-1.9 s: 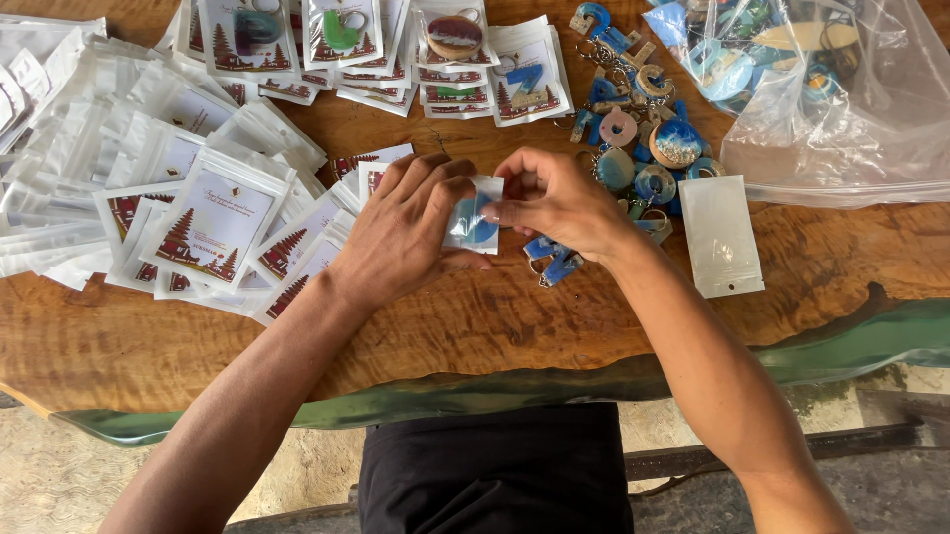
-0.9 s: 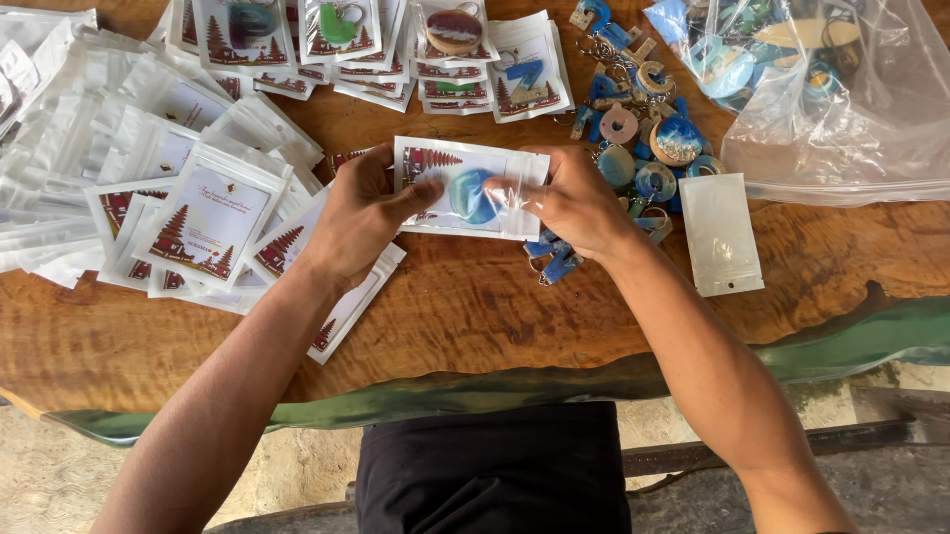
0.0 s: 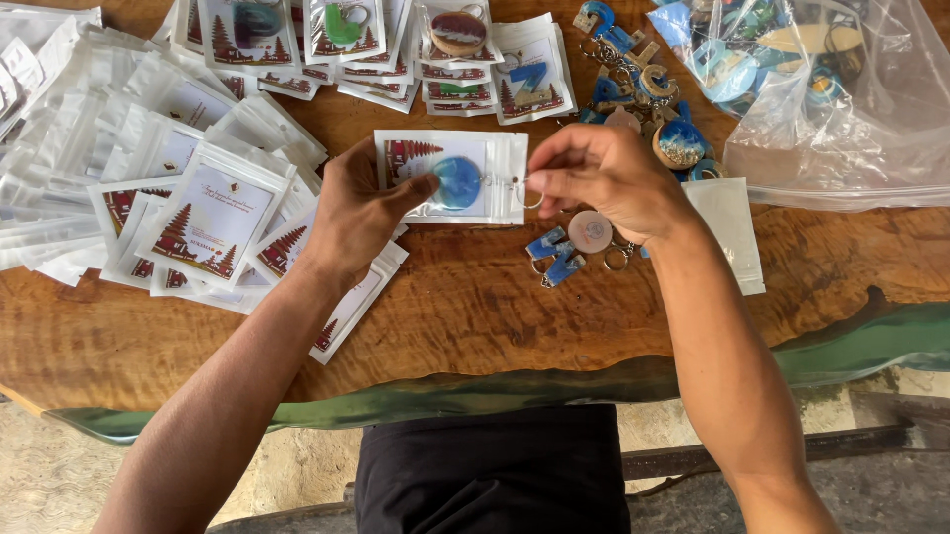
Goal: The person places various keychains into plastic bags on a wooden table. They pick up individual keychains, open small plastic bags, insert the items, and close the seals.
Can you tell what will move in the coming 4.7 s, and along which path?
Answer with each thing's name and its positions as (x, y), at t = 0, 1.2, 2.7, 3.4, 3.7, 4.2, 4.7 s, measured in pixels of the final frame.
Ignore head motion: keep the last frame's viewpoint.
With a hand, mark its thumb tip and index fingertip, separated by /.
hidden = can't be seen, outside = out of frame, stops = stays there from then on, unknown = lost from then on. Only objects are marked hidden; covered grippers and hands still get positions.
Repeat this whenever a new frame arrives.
white zip pouch with printed card: (450, 178) (479, 202) (478, 185) (454, 143) (486, 182) (483, 238) (483, 237)
round blue resin keychain: (456, 182) (467, 206) (448, 186) (429, 157) (475, 210) (482, 266) (484, 263)
left hand: (433, 180)/(423, 161) (461, 201)/(449, 179) (450, 197)/(441, 150) (435, 158)/(414, 133) (444, 172)/(439, 185) (465, 197)/(445, 222) (453, 196)/(443, 220)
right hand: (533, 184)/(529, 164) (491, 204)/(487, 193) (507, 183)/(505, 178) (556, 149)/(507, 162) (531, 158)/(527, 162) (484, 203)/(495, 213) (485, 199)/(504, 214)

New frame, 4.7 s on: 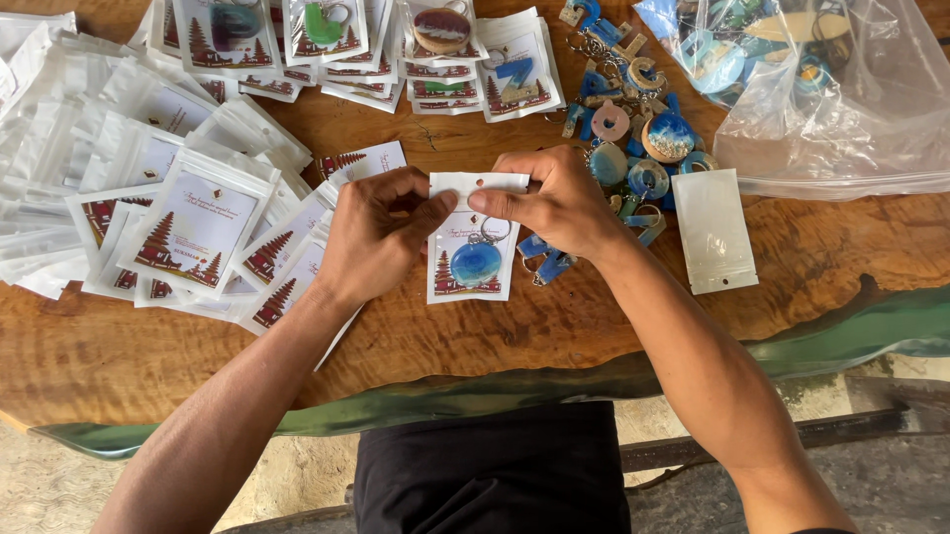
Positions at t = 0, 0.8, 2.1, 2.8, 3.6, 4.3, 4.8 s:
white zip pouch with printed card: (473, 237) (470, 235) (429, 182) (543, 56) (510, 58) stops
round blue resin keychain: (475, 264) (473, 262) (444, 211) (543, 74) (510, 73) stops
white zip pouch with printed card: (289, 242) (289, 242) (289, 242) (309, 229) (382, 160) (457, 164) (412, 182)
left hand: (441, 197)/(432, 221) (432, 192)/(430, 213) (386, 145)/(390, 166) (336, 204)/(318, 177) (345, 119)/(320, 119) (419, 170)/(404, 148) (466, 208)/(431, 205)
right hand: (474, 199)/(494, 213) (488, 199)/(508, 211) (475, 217)/(470, 210) (565, 90)/(562, 86) (522, 112)/(510, 97) (496, 149)/(500, 170) (459, 201)/(476, 223)

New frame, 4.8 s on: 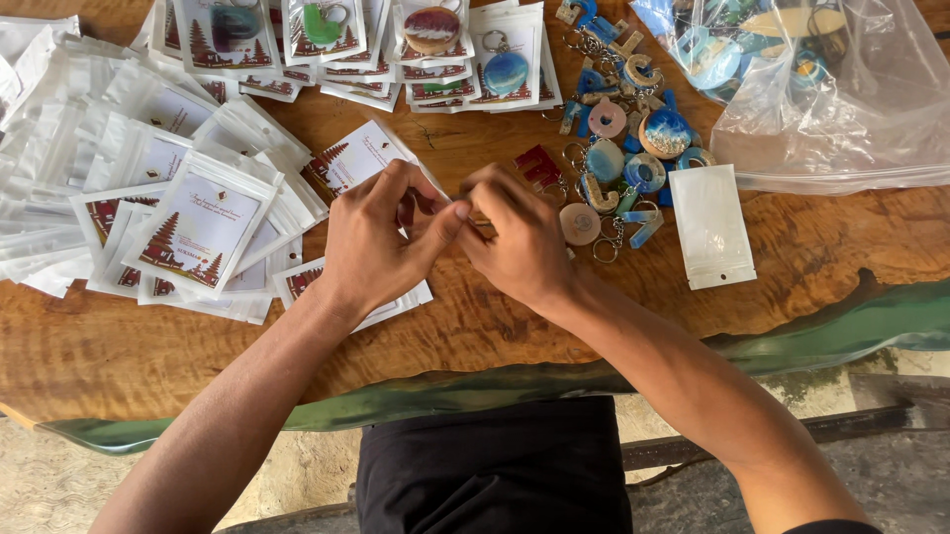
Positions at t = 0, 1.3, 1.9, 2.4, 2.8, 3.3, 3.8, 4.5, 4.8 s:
white zip pouch with printed card: (408, 178) (402, 177) (400, 182) (417, 201) (420, 202) (426, 199) (420, 197) stops
red letter E keychain: (536, 166) (536, 166) (536, 166) (536, 166) (536, 166) (536, 166) (536, 166) (531, 167) (518, 150)
left hand: (463, 205)/(428, 202) (441, 207)/(421, 227) (440, 209)/(421, 229) (473, 252)/(446, 137) (460, 246)/(442, 156) (467, 255)/(446, 156) (462, 246)/(439, 156) stops
right hand: (456, 198)/(473, 220) (463, 208)/(461, 207) (462, 206)/(444, 189) (447, 214)/(446, 208) (450, 215)/(456, 212) (449, 206)/(453, 205) (457, 196)/(469, 202) (530, 198)/(542, 162) (532, 168)/(516, 167)

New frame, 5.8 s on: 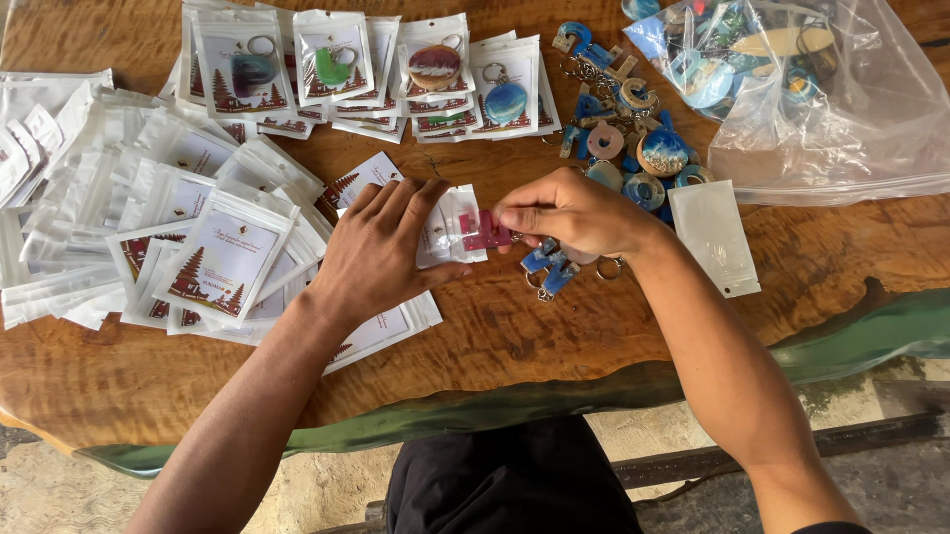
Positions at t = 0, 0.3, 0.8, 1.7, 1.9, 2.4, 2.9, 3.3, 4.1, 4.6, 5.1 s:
white zip pouch with printed card: (423, 227) (425, 228) (436, 236) (442, 243) (444, 244) (441, 241) (436, 233) (448, 244) (455, 257) (447, 252) (447, 253)
red letter E keychain: (485, 230) (474, 225) (462, 244) (462, 248) (467, 252) (461, 245) (454, 236) (459, 254) (464, 265) (459, 256) (458, 266)
left hand: (471, 267)/(446, 182) (472, 268)/(449, 184) (473, 276)/(463, 194) (487, 279)/(470, 199) (488, 282)/(473, 200) (485, 280)/(467, 197) (472, 270)/(455, 187) (489, 278)/(472, 197) (500, 296)/(484, 209) (491, 290)/(475, 198) (492, 292)/(476, 199)
right hand: (505, 214)/(491, 232) (488, 236)/(483, 228) (468, 256)/(468, 240) (469, 261)/(480, 250) (473, 264)/(490, 255) (468, 259)/(477, 246) (466, 236)/(475, 223) (473, 256)/(473, 234) (455, 271)/(496, 264) (478, 254)/(505, 268) (476, 254)/(495, 266)

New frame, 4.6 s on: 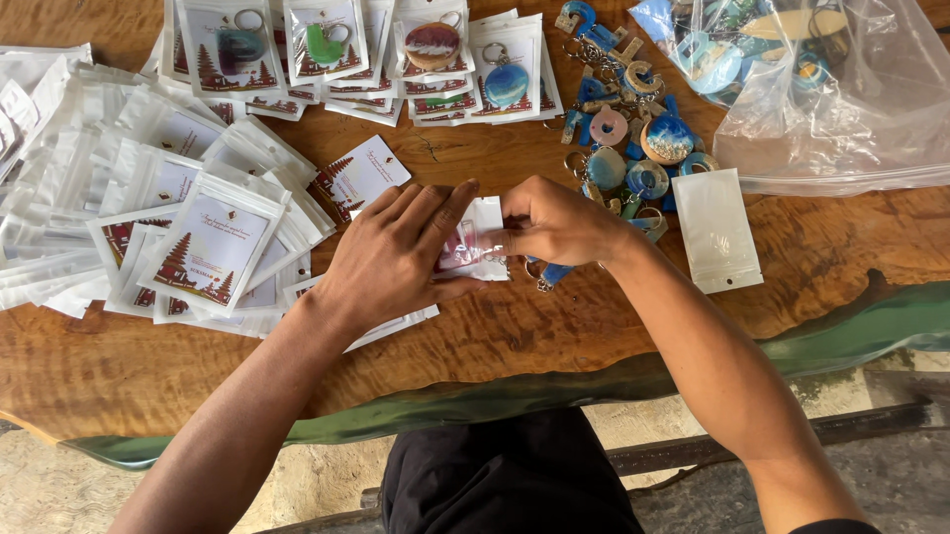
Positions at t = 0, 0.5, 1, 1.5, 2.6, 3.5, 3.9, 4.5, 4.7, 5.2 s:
white zip pouch with printed card: (445, 240) (445, 241) (454, 246) (464, 187) (469, 203) (468, 204) (459, 210) (440, 172) (450, 182) (453, 226)
red letter E keychain: (457, 245) (457, 254) (464, 262) (458, 198) (447, 210) (445, 204) (445, 210) (422, 181) (434, 195) (444, 248)
left hand: (490, 281)/(474, 184) (490, 282)/(476, 186) (501, 288)/(485, 189) (407, 183)/(409, 169) (450, 241)/(443, 197) (446, 234)/(447, 203) (441, 198)/(421, 218) (415, 162)/(419, 168) (426, 185)/(418, 176) (464, 220)/(450, 242)
right hand: (477, 243)/(505, 257) (475, 242)/(494, 255) (465, 250)/(486, 259) (509, 209)/(514, 213) (473, 227)/(483, 221) (469, 223)/(477, 223) (473, 217)/(483, 226) (524, 177)/(502, 175) (522, 170)/(503, 171) (499, 188)/(488, 193)

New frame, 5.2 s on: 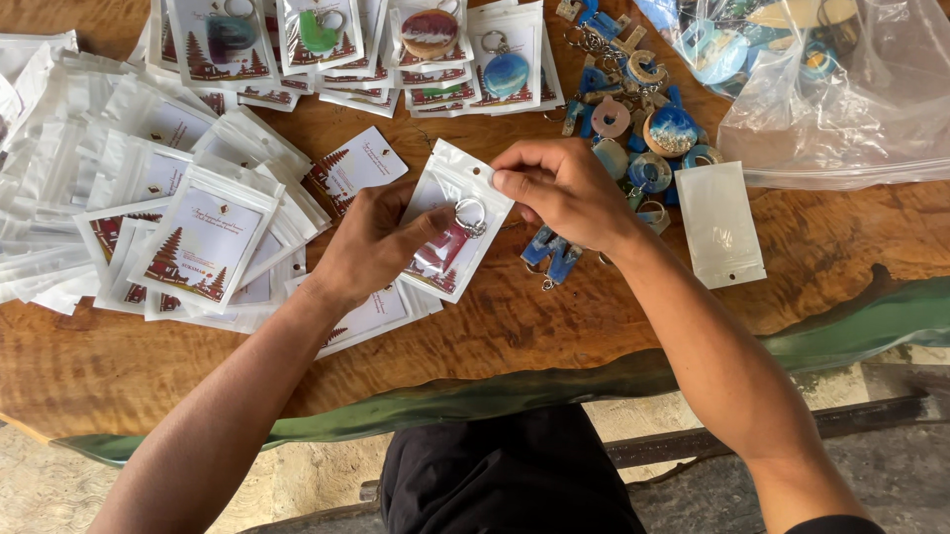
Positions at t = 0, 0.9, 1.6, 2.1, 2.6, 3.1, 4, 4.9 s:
white zip pouch with printed card: (451, 220) (451, 211) (448, 217) (440, 220) (442, 215) (444, 209) (452, 199) (459, 239)
red letter E keychain: (442, 242) (447, 234) (447, 240) (440, 244) (440, 242) (442, 239) (447, 229) (461, 264)
left hand: (463, 213)/(448, 236) (435, 210)/(431, 234) (434, 221)/(430, 232) (430, 224)/(422, 230) (424, 228)/(431, 226) (429, 219)/(438, 188) (427, 206)/(445, 195) (437, 198)/(431, 210)
right hand: (498, 180)/(487, 185) (498, 164)/(493, 186) (490, 169)/(503, 210) (479, 176)/(499, 222) (483, 180)/(486, 214) (476, 191)/(474, 190) (464, 208)/(459, 168) (469, 200)/(476, 219)

